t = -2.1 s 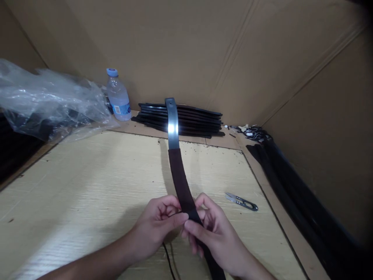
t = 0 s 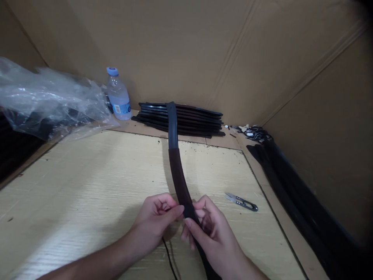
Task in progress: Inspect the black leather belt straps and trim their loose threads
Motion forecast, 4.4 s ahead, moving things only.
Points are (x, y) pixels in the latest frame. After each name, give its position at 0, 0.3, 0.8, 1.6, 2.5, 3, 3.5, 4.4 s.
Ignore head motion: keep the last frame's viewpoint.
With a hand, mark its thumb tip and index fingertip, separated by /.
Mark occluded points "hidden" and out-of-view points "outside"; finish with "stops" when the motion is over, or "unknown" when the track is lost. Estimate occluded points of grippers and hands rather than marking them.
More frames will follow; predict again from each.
black strap with dark brown wrapped middle: (181, 191) (181, 191) (176, 187) (175, 189) (176, 190) (175, 186) (176, 189) (181, 188)
left hand: (186, 207)/(178, 217) (186, 208)/(178, 220) (189, 216)/(183, 215) (187, 215)/(184, 220) (191, 219)/(192, 226) (187, 209)/(185, 219) (189, 217)/(192, 210) (189, 215)/(188, 223)
right hand: (187, 216)/(193, 219) (189, 213)/(194, 218) (189, 213)/(190, 208) (183, 223)/(188, 217) (194, 205)/(195, 222) (191, 213)/(191, 216) (184, 224)/(184, 199) (195, 205)/(190, 238)

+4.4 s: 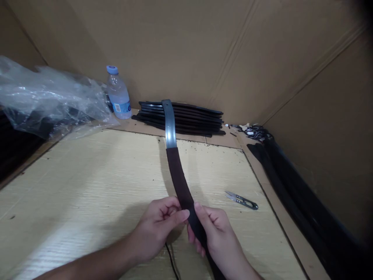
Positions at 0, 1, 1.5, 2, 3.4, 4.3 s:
black strap with dark brown wrapped middle: (181, 187) (178, 182) (169, 182) (172, 184) (174, 183) (178, 185)
left hand: (189, 213)/(188, 221) (186, 203)/(181, 214) (189, 215)/(187, 213) (185, 209)/(174, 216) (187, 215)/(182, 217) (189, 220)/(184, 220)
right hand: (195, 203)/(190, 235) (192, 207)/(185, 225) (182, 218)/(180, 214) (193, 212)/(193, 221) (182, 225)/(190, 218) (184, 241)/(195, 223)

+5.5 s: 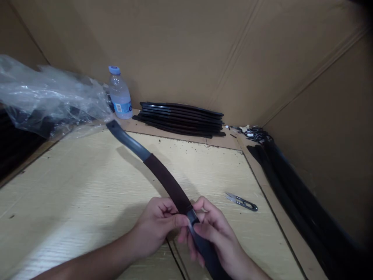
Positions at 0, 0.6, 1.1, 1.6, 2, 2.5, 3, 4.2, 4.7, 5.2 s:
black strap with dark brown wrapped middle: (172, 188) (173, 189) (173, 189) (176, 185) (178, 185) (177, 184) (178, 186) (179, 196) (179, 199) (178, 199)
plain black strap: hidden hidden hidden hidden hidden hidden hidden hidden (303, 211) outside
thin dark cord: (175, 257) (176, 260) (177, 262) (178, 262) (177, 260) (178, 261) hidden (210, 272) stops
left hand: (191, 221)/(192, 226) (194, 221)/(191, 233) (195, 219)/(196, 232) (189, 208)/(187, 227) (190, 210)/(187, 226) (191, 212)/(188, 227) unknown
right hand: (193, 218)/(194, 216) (193, 206)/(195, 219) (193, 206)/(196, 223) (193, 203)/(194, 217) (194, 202)/(195, 215) (194, 203)/(191, 209) (194, 206)/(193, 217) (280, 196)/(284, 188) (285, 205)/(288, 194) (260, 209)/(251, 222)

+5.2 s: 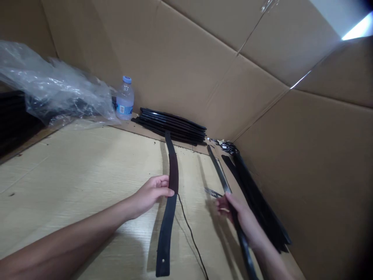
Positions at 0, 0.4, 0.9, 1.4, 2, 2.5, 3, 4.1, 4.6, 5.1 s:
plain black strap: (232, 206) (200, 203) (198, 200) (190, 211) stops
black thread snips: (214, 194) (214, 194) (214, 194) (213, 192) (220, 193) (184, 212) hidden (178, 201) stops
thin dark cord: (192, 236) (188, 207) (186, 200) (213, 231) stops
left hand: (175, 194)/(180, 184) (174, 190)/(177, 183) (177, 200)/(176, 195) (177, 200)/(173, 196) (177, 199)/(172, 196) (177, 197)/(171, 195) (177, 197)/(171, 195) stops
right hand: (226, 191)/(220, 202) (193, 205)/(193, 212) (194, 197)/(195, 193) (208, 193)/(208, 187) (217, 197)/(218, 200) (185, 212)/(178, 226) unknown

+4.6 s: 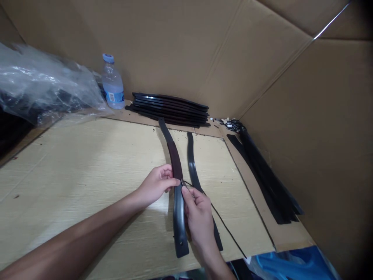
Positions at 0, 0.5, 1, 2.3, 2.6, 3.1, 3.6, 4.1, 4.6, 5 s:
black strap with dark brown wrapped middle: (177, 171) (177, 171) (177, 171) (167, 157) (171, 156) (158, 172) (155, 172) stops
black thread snips: (183, 185) (184, 186) (185, 186) (193, 161) (198, 157) (191, 165) (197, 156) (192, 175) (188, 177) (188, 177)
left hand: (180, 182)/(178, 180) (180, 182)/(178, 181) (180, 181)/(177, 180) (176, 170)/(174, 165) (179, 179)/(176, 166) (176, 185)/(174, 175) (176, 182)/(172, 175) (174, 181)/(170, 175) (174, 180)/(177, 170) (175, 180)/(176, 173)
right hand: (184, 189)/(184, 204) (186, 189)/(185, 204) (186, 189)/(186, 206) (177, 164)/(191, 169) (183, 162)/(196, 166) (179, 174)/(189, 174) (187, 161)/(192, 165) (191, 179)/(189, 175) (188, 182)/(184, 175) (188, 182)/(184, 174)

